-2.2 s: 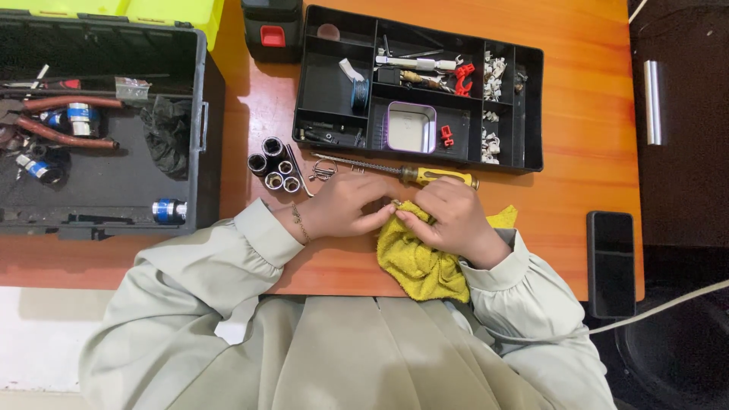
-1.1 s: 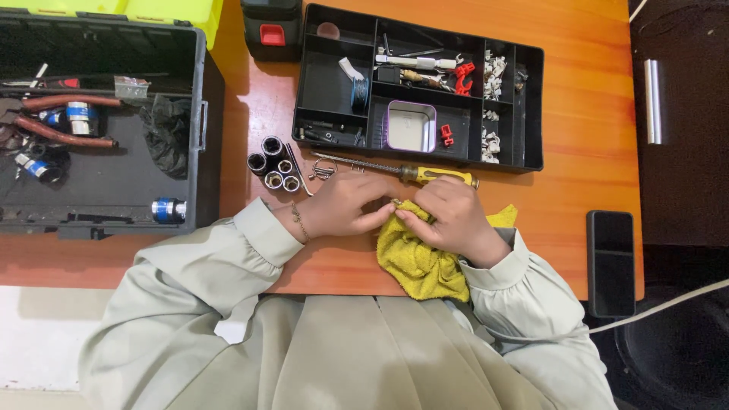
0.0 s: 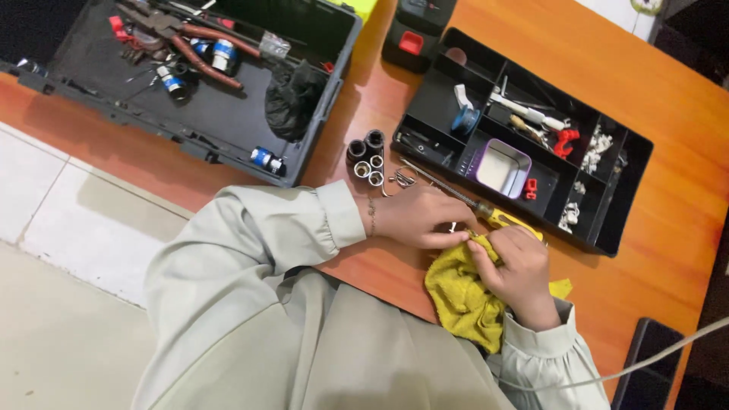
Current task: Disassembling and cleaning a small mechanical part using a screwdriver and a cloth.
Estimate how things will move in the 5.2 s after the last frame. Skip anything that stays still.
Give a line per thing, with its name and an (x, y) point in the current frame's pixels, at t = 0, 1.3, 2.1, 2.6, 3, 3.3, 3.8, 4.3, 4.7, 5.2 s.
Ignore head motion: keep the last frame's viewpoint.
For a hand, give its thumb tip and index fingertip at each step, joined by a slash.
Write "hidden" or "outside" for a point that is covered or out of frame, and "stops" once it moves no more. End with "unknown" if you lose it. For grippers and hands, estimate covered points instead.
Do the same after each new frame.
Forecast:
silver hex key: (472, 233) (470, 230) (470, 231) (470, 229) (468, 231) (469, 230) (469, 223) (469, 223) (472, 226) (468, 208)
left hand: (463, 238)/(469, 224) (462, 223)/(467, 216) (464, 227)/(466, 220) (464, 227)/(466, 220) (461, 230)/(461, 222) (462, 230)/(458, 221) (462, 218)/(463, 214) (463, 211)/(463, 206) (464, 224)/(463, 217) (455, 182)/(449, 193)

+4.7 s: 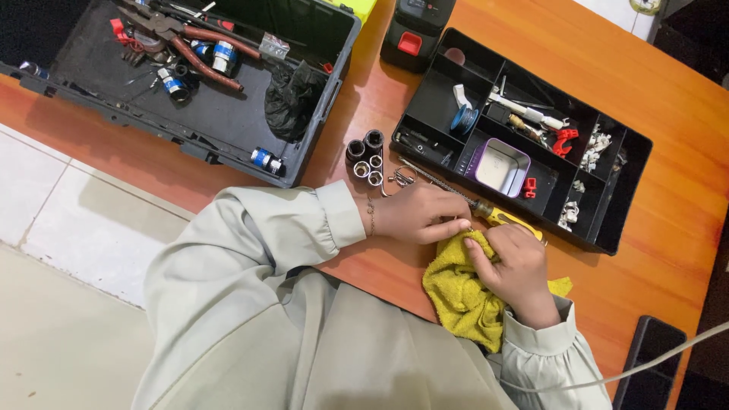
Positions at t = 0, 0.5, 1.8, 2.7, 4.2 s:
silver hex key: (472, 228) (467, 210) (474, 227) stops
left hand: (464, 226)/(463, 220) (454, 185)/(448, 196) (461, 217)/(469, 209) stops
right hand: (468, 240)/(483, 240) (473, 238)/(489, 240) (488, 251)/(497, 257) (483, 251)/(495, 255) (483, 249)/(497, 253)

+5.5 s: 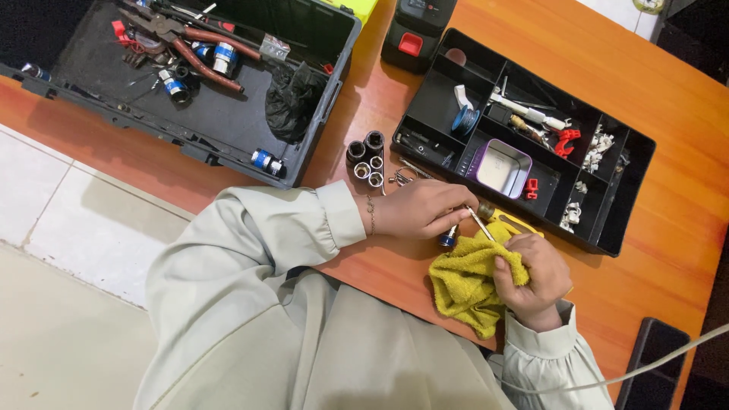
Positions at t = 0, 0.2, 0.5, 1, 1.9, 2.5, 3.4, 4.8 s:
left hand: (465, 217)/(472, 207) (465, 218)/(472, 208) (467, 223)/(475, 213) (467, 225)/(475, 216) (465, 223)/(475, 214) (467, 205)/(473, 196) (469, 207)/(475, 198) (467, 214)/(485, 197)
right hand: (497, 249)/(506, 253) (497, 250)/(507, 253) (501, 270)/(513, 253) (496, 259)/(511, 253) (494, 255)/(510, 252) (487, 247)/(503, 242) (503, 247)/(511, 249) (495, 231)/(509, 235)

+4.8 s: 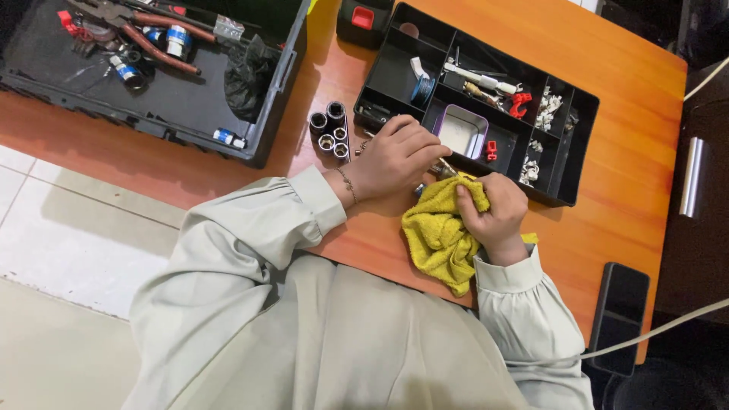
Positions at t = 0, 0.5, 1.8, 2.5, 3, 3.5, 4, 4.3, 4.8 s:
left hand: (432, 170)/(446, 149) (431, 165)/(444, 150) (427, 154)/(442, 146) (419, 140)/(438, 133) (419, 148)/(441, 137) (422, 157)/(444, 143) (425, 168)/(448, 148) (416, 137)/(437, 128) (417, 141)/(438, 132)
right hand: (460, 184)/(473, 186) (461, 182)/(474, 183) (460, 178)/(471, 174) stops

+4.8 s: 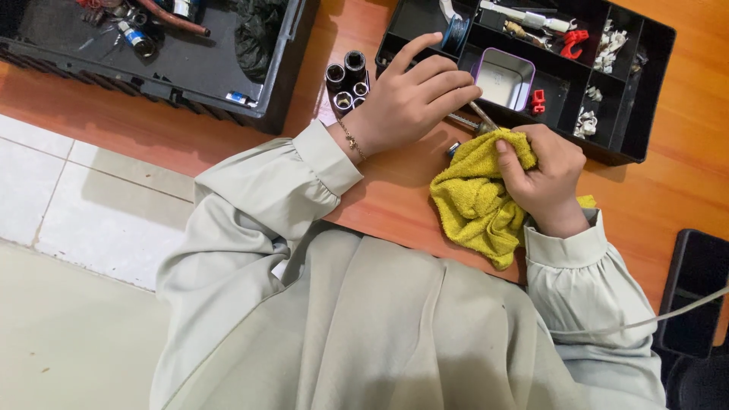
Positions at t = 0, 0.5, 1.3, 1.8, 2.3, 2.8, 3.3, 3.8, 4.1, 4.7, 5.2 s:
silver hex key: (483, 115) (486, 127) (491, 134) (492, 137) (489, 131) (482, 115) hidden hidden hidden hidden hidden
left hand: (450, 98)/(475, 85) (462, 132)/(483, 111) (457, 122)/(480, 111) (457, 123)/(475, 114) (456, 113)/(474, 108) (440, 95)/(453, 86) (395, 18)/(402, 10) (365, 7)/(361, 19) (377, 8)/(372, 16) (374, 22)/(368, 24) (377, 13)/(363, 22)
right hand: (501, 139)/(512, 133) (502, 139)/(513, 133) (496, 151)/(510, 143) (503, 155)/(511, 147) (504, 153)/(512, 150) (510, 146)/(516, 147) (507, 140)/(517, 148) stops

